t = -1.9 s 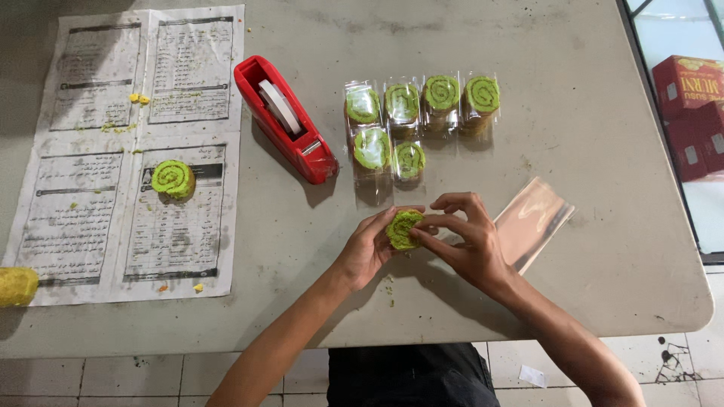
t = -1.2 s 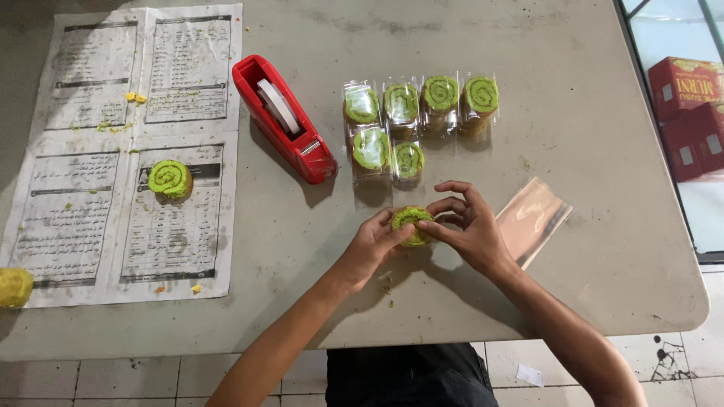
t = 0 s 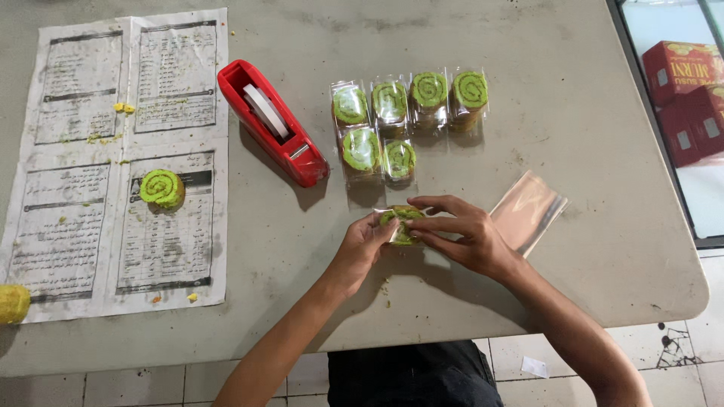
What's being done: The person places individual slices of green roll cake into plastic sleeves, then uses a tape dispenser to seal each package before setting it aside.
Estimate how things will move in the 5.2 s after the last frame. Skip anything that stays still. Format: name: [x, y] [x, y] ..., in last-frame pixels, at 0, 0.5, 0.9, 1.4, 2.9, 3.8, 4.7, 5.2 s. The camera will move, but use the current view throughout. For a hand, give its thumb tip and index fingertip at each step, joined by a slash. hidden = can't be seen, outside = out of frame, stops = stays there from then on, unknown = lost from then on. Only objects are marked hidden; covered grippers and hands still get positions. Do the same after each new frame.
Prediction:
green roll cake slice in clear plastic: [402, 224] [401, 222] [401, 221] [402, 217] [403, 217] [293, 198] [278, 196] [278, 196]
left hand: [394, 223]/[399, 223] [399, 217]/[408, 219] [395, 221]/[399, 205] [397, 223]/[398, 206] [397, 222]/[400, 207] [288, 202]/[293, 190] [272, 204]/[277, 190] [272, 205]/[275, 191]
right hand: [414, 233]/[405, 223] [413, 230]/[418, 200] [413, 228]/[424, 193] [415, 224]/[429, 198] [426, 213]/[424, 211] [331, 132]/[334, 131] [293, 140]/[297, 145] [307, 152]/[312, 163]

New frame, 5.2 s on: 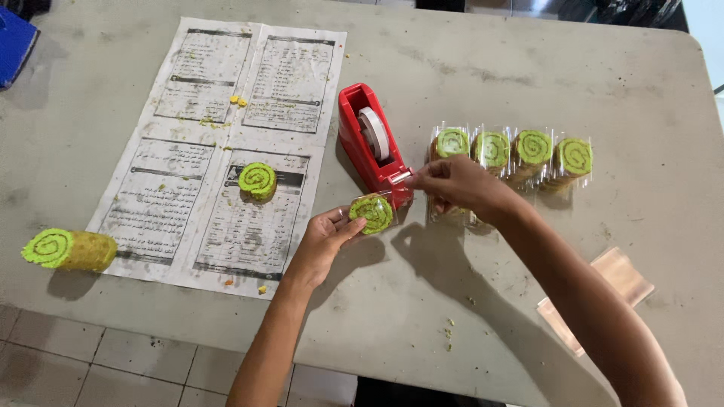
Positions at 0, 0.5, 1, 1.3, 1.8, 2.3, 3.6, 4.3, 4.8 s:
green roll cake slice in clear plastic: [371, 214] [370, 214] [372, 213] [376, 216] [439, 221] [461, 230] [454, 228] [460, 226] [465, 230]
left hand: [367, 221]/[367, 208] [368, 221]/[367, 208] [371, 220]/[369, 208] [376, 223]/[373, 211] [438, 229]/[438, 211] [463, 240]/[462, 223] [451, 236]/[449, 218] [461, 243]/[462, 222] [468, 250]/[470, 243]
right hand: [414, 181]/[412, 190] [403, 191]/[412, 200] [403, 212]/[413, 213] [432, 227]/[432, 211] [470, 262]/[476, 219] [476, 252]/[487, 227] [469, 249]/[495, 220] [478, 246]/[494, 209] [489, 243]/[486, 231]

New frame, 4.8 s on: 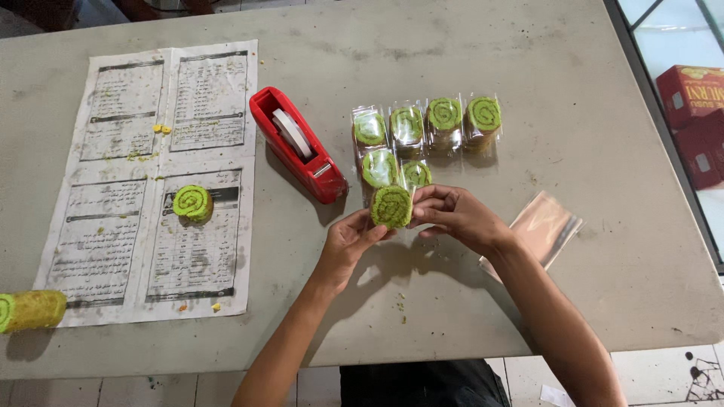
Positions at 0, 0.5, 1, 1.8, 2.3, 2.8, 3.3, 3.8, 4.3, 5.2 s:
green roll cake slice in clear plastic: [391, 207] [395, 207] [432, 174] [415, 175] stops
clear plastic sleeve: hidden hidden hidden hidden hidden hidden [539, 237] [556, 222] [424, 247] [349, 230]
left hand: [387, 225]/[391, 218] [392, 232]/[393, 211] [396, 237]/[396, 216] [401, 241]/[401, 221] [397, 238]/[402, 222] [395, 241]/[399, 224] [398, 244]/[403, 229] [399, 239]/[411, 231] [395, 239]/[425, 231] [339, 202]/[362, 190]
right hand: [413, 214]/[411, 203] [412, 217]/[415, 188] [450, 177]/[454, 166] [432, 176]/[437, 169] [573, 158]/[573, 146] [564, 222]/[572, 203] [580, 202]/[577, 203] [591, 181]/[586, 178] [424, 219]/[417, 213] [386, 278]/[377, 248]

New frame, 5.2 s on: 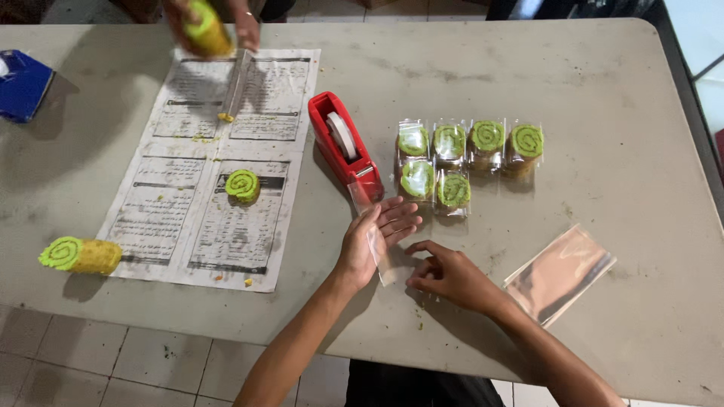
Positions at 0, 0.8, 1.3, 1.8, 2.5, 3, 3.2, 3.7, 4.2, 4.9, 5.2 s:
green roll cake slice: [242, 183] [242, 183] [242, 183] [243, 189] [276, 197] [402, 248] [429, 247] [450, 241] [446, 245] [433, 231] [441, 241]
clear plastic sleeve: [382, 232] [305, 295] [267, 299] [261, 297] [290, 278] [397, 255] [424, 254] [447, 244] [444, 246] [433, 236] [441, 247]
left hand: [378, 204]/[400, 197] [285, 265]/[310, 254] [244, 273]/[272, 259] [240, 272]/[271, 259] [256, 244]/[297, 238] [367, 216]/[408, 223] [407, 214]/[440, 223] [433, 215]/[453, 222] [436, 219]/[455, 225] [422, 204]/[451, 209] [433, 214]/[461, 219]
right hand: [411, 284]/[406, 254] [347, 248]/[347, 231] [252, 192]/[257, 174] [240, 191]/[246, 179] [270, 205]/[278, 174] [409, 250]/[416, 224] [435, 254]/[442, 228] [457, 264]/[466, 220] [452, 265]/[460, 226] [451, 280]/[451, 272] [457, 271]/[453, 270]

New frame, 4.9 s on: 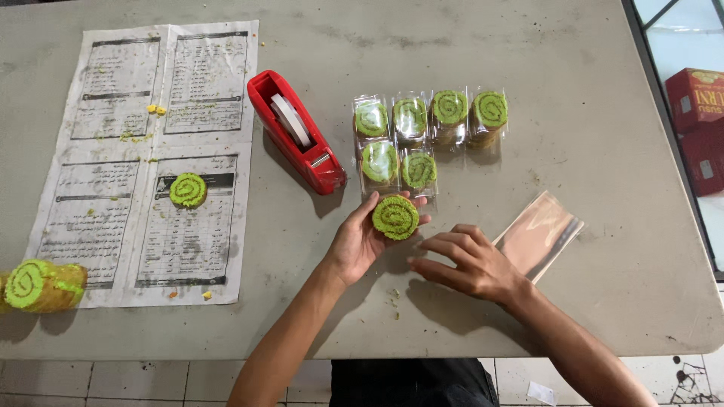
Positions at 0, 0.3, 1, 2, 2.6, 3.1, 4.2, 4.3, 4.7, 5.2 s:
green roll cake slice: [396, 217] [405, 227] [415, 236] [423, 233] [425, 236] [422, 231] [425, 226] [423, 227] [421, 228] [362, 224]
clear plastic sleeve: [396, 224] [405, 234] [415, 234] [422, 232] [424, 235] [421, 231] [425, 226] [422, 227] [420, 228] [362, 224]
left hand: [380, 191]/[412, 192] [393, 200]/[423, 202] [406, 216]/[428, 208] [420, 228]/[426, 217] [424, 229]/[426, 219] [418, 226]/[418, 213] [413, 231]/[422, 212] [415, 231]/[420, 216] [416, 232]/[416, 219] [358, 227]/[361, 212]
right hand: [418, 267]/[418, 260] [423, 257]/[419, 258] [427, 238]/[433, 231] [434, 227]/[448, 194] [438, 234]/[436, 223] [427, 242]/[423, 229] [435, 235]/[447, 201] [433, 235]/[448, 201] [431, 237]/[442, 204] [434, 227]/[434, 202]

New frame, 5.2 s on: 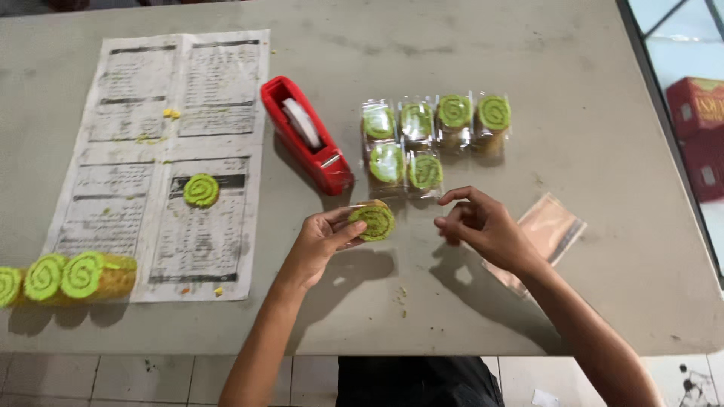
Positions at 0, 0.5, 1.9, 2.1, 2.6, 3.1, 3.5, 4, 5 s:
green roll cake slice: [371, 222] [316, 212] [319, 214] [319, 214] [321, 214] [336, 212] [395, 200] [418, 203] [418, 204]
clear plastic sleeve: [371, 222] [316, 212] [319, 214] [319, 214] [321, 214] [336, 212] [395, 200] [418, 203] [418, 204]
left hand: [368, 224]/[370, 210] [311, 216]/[312, 203] [314, 216]/[316, 204] [315, 215]/[316, 203] [315, 218]/[317, 205] [334, 215]/[334, 200] [391, 203]/[390, 189] [415, 208]/[414, 193] [414, 210]/[414, 194]
right hand: [441, 225]/[441, 202] [333, 151]/[339, 147] [333, 172]/[337, 181] [329, 171]/[340, 183] [337, 185]/[348, 191] [389, 213]/[385, 206] [425, 233]/[419, 194] [425, 220]/[435, 190] [419, 213]/[439, 175]

